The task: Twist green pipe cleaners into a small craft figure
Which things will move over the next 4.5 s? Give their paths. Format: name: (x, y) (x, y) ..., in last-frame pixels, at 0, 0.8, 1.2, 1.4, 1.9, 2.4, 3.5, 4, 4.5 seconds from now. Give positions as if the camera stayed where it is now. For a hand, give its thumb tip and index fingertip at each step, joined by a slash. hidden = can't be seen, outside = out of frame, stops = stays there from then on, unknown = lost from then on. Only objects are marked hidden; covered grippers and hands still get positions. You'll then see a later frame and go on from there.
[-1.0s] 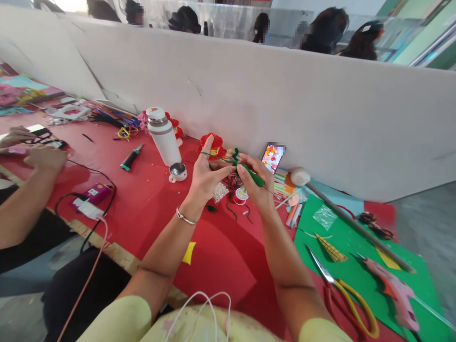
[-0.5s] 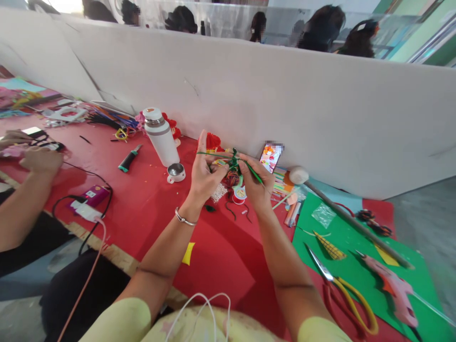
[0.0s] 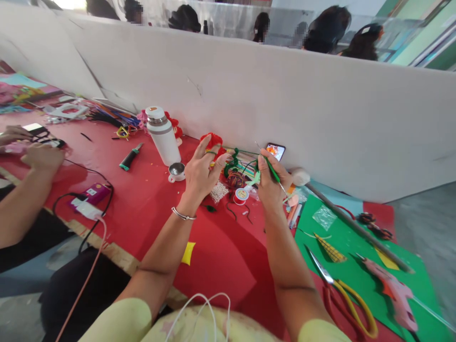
green-handled crochet hook: (271, 170) (274, 170) (255, 180) (250, 180) (252, 181) (258, 176) (255, 178) (255, 180) (251, 179)
green yarn crochet piece with a pale green strip: (253, 168) (254, 169) (238, 172) (234, 174) (234, 175) (233, 173) (233, 172) (231, 172) (225, 174)
left hand: (227, 155)/(223, 150) (239, 170)/(231, 182) (240, 163)/(217, 132) (240, 166)/(209, 134) (241, 165)/(212, 134) (239, 167)/(211, 134) (236, 165)/(211, 132) (236, 164)/(210, 134) (234, 161)/(221, 141)
right hand: (258, 159)/(257, 151) (263, 159)/(262, 151) (241, 170)/(239, 159) (239, 172)/(237, 159) (239, 174)/(239, 162) (250, 166)/(240, 166) (241, 169)/(238, 162) (239, 171)/(239, 161) (236, 173)/(232, 166)

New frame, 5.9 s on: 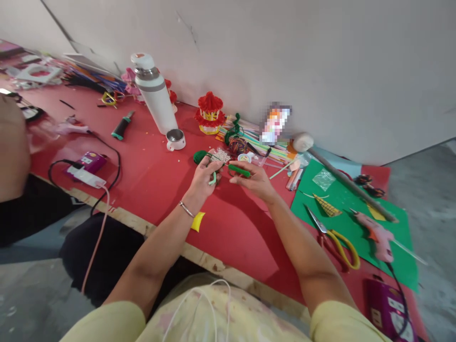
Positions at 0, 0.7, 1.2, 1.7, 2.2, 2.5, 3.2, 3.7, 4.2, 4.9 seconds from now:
green-handled crochet hook: (239, 170) (250, 167) (250, 171) (254, 171) (254, 170) (255, 170) (249, 171) (248, 174) stops
left hand: (226, 163)/(216, 149) (229, 165)/(218, 149) (231, 167)/(220, 148) (231, 167)/(222, 149) (230, 166)/(221, 150) (231, 166)/(220, 147) (226, 164)/(219, 148) (227, 164)/(221, 154) (227, 165)/(221, 156) (228, 166)/(220, 162)
right hand: (229, 179)/(229, 163) (243, 161)/(236, 160) (235, 169)/(237, 167) (239, 167)/(237, 165) (240, 165)/(236, 163) (241, 164)/(236, 163) (260, 146)/(263, 135) (265, 147)/(268, 140) (268, 146)/(271, 139) (263, 150)/(270, 144)

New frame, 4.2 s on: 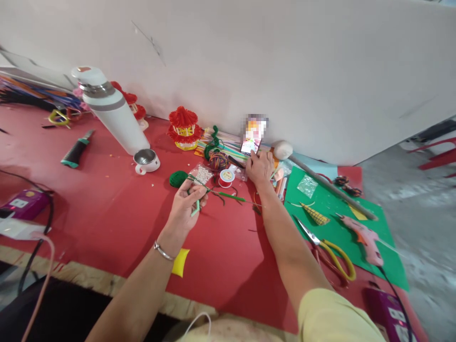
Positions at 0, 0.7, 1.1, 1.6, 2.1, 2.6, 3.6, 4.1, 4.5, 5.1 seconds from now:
green-handled crochet hook: (232, 198) (232, 199) (232, 199) (232, 199) (232, 198) (231, 192) (244, 184) (243, 184) (243, 185) (235, 193)
green yarn crochet piece with a pale green strip: (200, 199) (200, 200) (201, 200) (202, 199) (202, 199) (201, 196) (211, 190) stops
left hand: (206, 190)/(199, 178) (207, 191)/(199, 186) (208, 191)/(200, 181) (208, 191)/(199, 183) (209, 190)/(199, 184) (209, 185)/(200, 171) (217, 183)/(202, 165) (217, 182)/(204, 167) (215, 181)/(206, 170) (215, 182)/(199, 164)
right hand: (250, 158)/(251, 150) (245, 162)/(251, 155) (245, 162)/(250, 155) (248, 151)/(254, 139) (255, 152)/(257, 140) (260, 146)/(254, 143) (229, 180)/(224, 176) (229, 178)/(223, 178) (229, 179)/(223, 178) (220, 190)/(216, 185)

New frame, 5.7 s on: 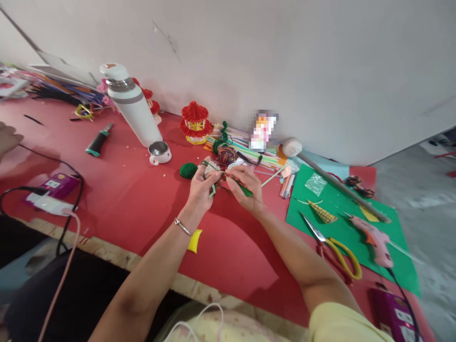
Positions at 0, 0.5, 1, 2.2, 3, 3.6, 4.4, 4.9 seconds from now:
green-handled crochet hook: (243, 187) (242, 182) (249, 176) (250, 181) (237, 188) stops
left hand: (223, 172)/(211, 155) (223, 172)/(207, 153) (223, 173)/(208, 153) (222, 175)/(210, 156) (219, 173)/(208, 161) (220, 171)/(201, 152) stops
right hand: (229, 181)/(224, 175) (229, 178)/(225, 170) (237, 174)/(233, 169) (232, 178)/(226, 176) (226, 184)/(218, 177) stops

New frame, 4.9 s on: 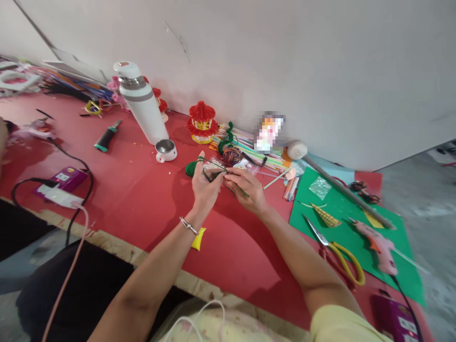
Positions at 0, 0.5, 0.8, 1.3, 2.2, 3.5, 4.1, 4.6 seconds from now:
green-handled crochet hook: (242, 190) (243, 190) (248, 186) (249, 187) (242, 188) (249, 187) (256, 179) (254, 180)
left hand: (226, 172)/(206, 152) (227, 171)/(206, 152) (229, 174)/(209, 152) (229, 175)/(215, 154) (229, 173)/(211, 155) (228, 175)/(216, 156) stops
right hand: (230, 185)/(224, 178) (231, 186)/(224, 179) (233, 185)/(227, 179) (235, 185)/(228, 179) (231, 183)/(225, 175) (237, 188)/(229, 183) (246, 178)/(235, 177) (242, 178)/(233, 174)

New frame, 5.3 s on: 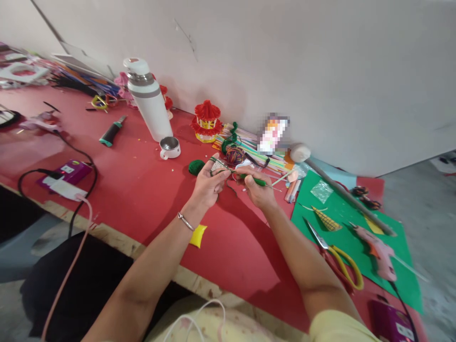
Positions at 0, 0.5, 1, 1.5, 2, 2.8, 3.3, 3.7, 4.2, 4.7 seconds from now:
green-handled crochet hook: (255, 181) (247, 185) (253, 183) (257, 183) (258, 185) (257, 179) (258, 178) (258, 177) (244, 186) (259, 179)
left hand: (232, 172)/(219, 152) (235, 175)/(217, 153) (231, 176)/(226, 161) (229, 177)/(227, 160) (228, 179)/(228, 159) (235, 177)/(228, 158) (233, 174)/(227, 159) (232, 171)/(226, 158) (234, 177)/(224, 158) (235, 181)/(232, 163)
right hand: (244, 177)/(235, 173) (235, 181)/(230, 173) (239, 183)/(235, 176) (244, 186)/(238, 177) (243, 190)/(238, 182) (246, 177)/(240, 170) (250, 174)/(240, 171) (248, 174)/(239, 171) (233, 183)/(229, 175) (251, 177)/(241, 176)

